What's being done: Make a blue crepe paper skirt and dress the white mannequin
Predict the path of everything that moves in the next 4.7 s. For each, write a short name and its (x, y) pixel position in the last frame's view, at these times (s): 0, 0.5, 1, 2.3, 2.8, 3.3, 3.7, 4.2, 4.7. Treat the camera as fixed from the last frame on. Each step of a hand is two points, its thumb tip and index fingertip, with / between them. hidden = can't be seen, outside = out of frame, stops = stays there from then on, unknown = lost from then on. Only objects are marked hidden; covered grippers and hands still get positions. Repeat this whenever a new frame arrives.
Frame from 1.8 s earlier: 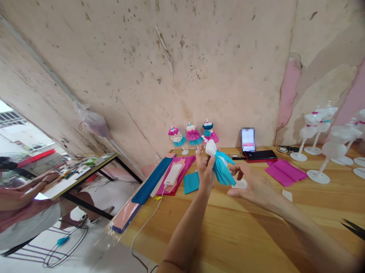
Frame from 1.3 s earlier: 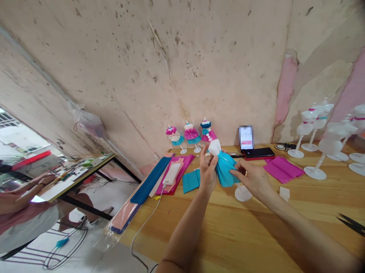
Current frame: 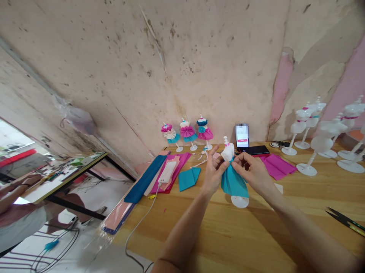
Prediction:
white miniature mannequin: (228, 153) (229, 155) (219, 150) (228, 154) stops
left hand: (228, 162)/(218, 146) (228, 163)/(220, 148) (221, 158)/(217, 145) (228, 162)/(222, 148) stops
right hand: (233, 163)/(236, 166) (234, 165)/(243, 164) (238, 157)/(239, 166) (233, 163)/(236, 163) stops

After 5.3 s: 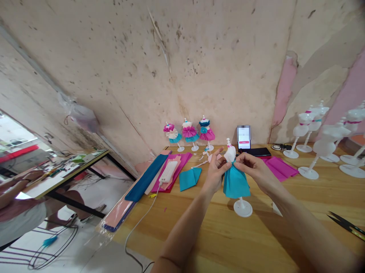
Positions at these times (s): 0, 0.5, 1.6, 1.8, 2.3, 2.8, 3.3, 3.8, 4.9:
white miniature mannequin: (230, 155) (230, 154) (229, 156) (231, 156) (211, 146) (210, 147) (212, 149) (216, 157) (232, 156)
blue crepe paper skirt: (235, 182) (235, 182) (235, 180) (237, 183) (221, 169) (222, 168) (221, 169) (224, 172) (234, 171)
left hand: (231, 163)/(222, 148) (229, 162)/(224, 148) (228, 164)/(224, 149) (229, 164)/(225, 150) (212, 153)/(216, 148) (212, 153)/(213, 145) (215, 155)/(209, 143) (227, 161)/(219, 150) (235, 182)/(235, 167)
right hand: (237, 163)/(239, 166) (237, 163)/(241, 167) (238, 162)/(243, 164) (236, 161)/(243, 164) (229, 168)/(234, 177) (227, 170)/(235, 178) (231, 170)/(235, 168) (223, 173)/(226, 163) (233, 184)/(236, 183)

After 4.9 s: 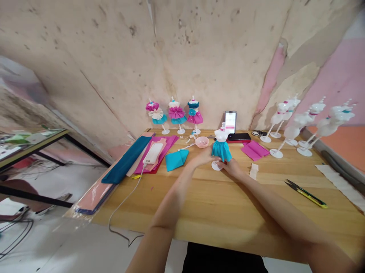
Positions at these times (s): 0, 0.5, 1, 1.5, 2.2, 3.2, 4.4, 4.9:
white miniature mannequin: (221, 136) (230, 132) (228, 130) stops
left hand: (222, 159)/(223, 147) (217, 153)/(219, 150) (210, 150)/(210, 145) (211, 150)/(216, 147) (207, 148)/(208, 144) (212, 153)/(205, 143) (220, 163)/(219, 155) (223, 161)/(224, 154)
right hand: (219, 162)/(221, 162) (227, 161)/(229, 163) (224, 161)/(226, 162) (241, 152)/(236, 151) (246, 146)/(246, 141) (240, 153)/(240, 142) (245, 152)/(233, 153) (240, 153)/(228, 151)

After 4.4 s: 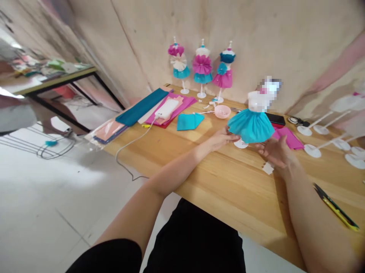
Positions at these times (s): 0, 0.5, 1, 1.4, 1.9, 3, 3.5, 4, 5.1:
white miniature mannequin: (258, 104) (258, 104) (269, 109) (279, 103) (278, 104) (279, 105) (288, 105) hidden (251, 93)
blue crepe paper skirt: (252, 126) (251, 129) (257, 130) (259, 127) (258, 127) (256, 128) (264, 128) (259, 128) (258, 118)
left hand: (239, 138)/(240, 129) (245, 135)/(247, 130) (249, 138)/(250, 136) (247, 137)/(247, 139) (236, 129)/(247, 139) (244, 134)/(242, 138) (237, 119)/(245, 129) (236, 122)/(240, 124) (264, 102)/(251, 92)
right hand: (278, 134)/(259, 132) (273, 131)/(255, 125) (250, 138)/(251, 134) (255, 136)/(254, 133) (253, 139)/(252, 138) (251, 137)/(253, 132) (257, 139)/(261, 132) unknown

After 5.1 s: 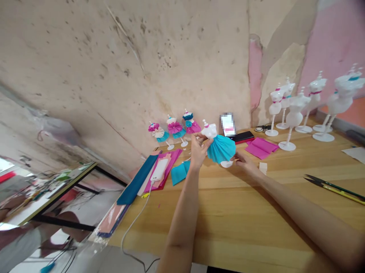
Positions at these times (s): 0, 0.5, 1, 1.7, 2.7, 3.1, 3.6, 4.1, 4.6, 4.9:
white miniature mannequin: (210, 132) (218, 137) (214, 135) (212, 137) (209, 135) (211, 137) stops
left hand: (214, 140)/(204, 137) (220, 145)/(211, 134) (220, 141)/(210, 128) (219, 143)/(212, 130) (217, 141)/(207, 129) (219, 142)/(205, 128) (219, 141)/(206, 129) (224, 142)/(208, 129) (219, 141)/(207, 130) (221, 142)/(208, 130)
right hand: (233, 161)/(229, 155) (232, 156)/(229, 155) (229, 158)/(227, 159) (231, 157)/(228, 156) (235, 155)/(232, 156) (233, 159)/(232, 160) (232, 160)/(229, 158) (225, 165)/(224, 163) (228, 165)/(226, 165) (230, 167)/(227, 165)

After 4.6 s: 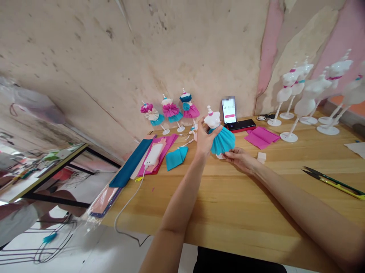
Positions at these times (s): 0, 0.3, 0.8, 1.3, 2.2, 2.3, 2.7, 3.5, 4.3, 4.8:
white miniature mannequin: (213, 121) (215, 121) (219, 122) (218, 119) (217, 120) (217, 119) (218, 120) (220, 120) (223, 118) (219, 120)
right hand: (228, 153)/(225, 153) (230, 156)/(227, 154) (237, 130)/(238, 121) (222, 129)/(223, 124) (222, 129)/(220, 124) (224, 127)/(221, 124) (224, 127)/(223, 125) (224, 127)/(225, 126) (224, 126)/(225, 125) (223, 128)/(220, 126)

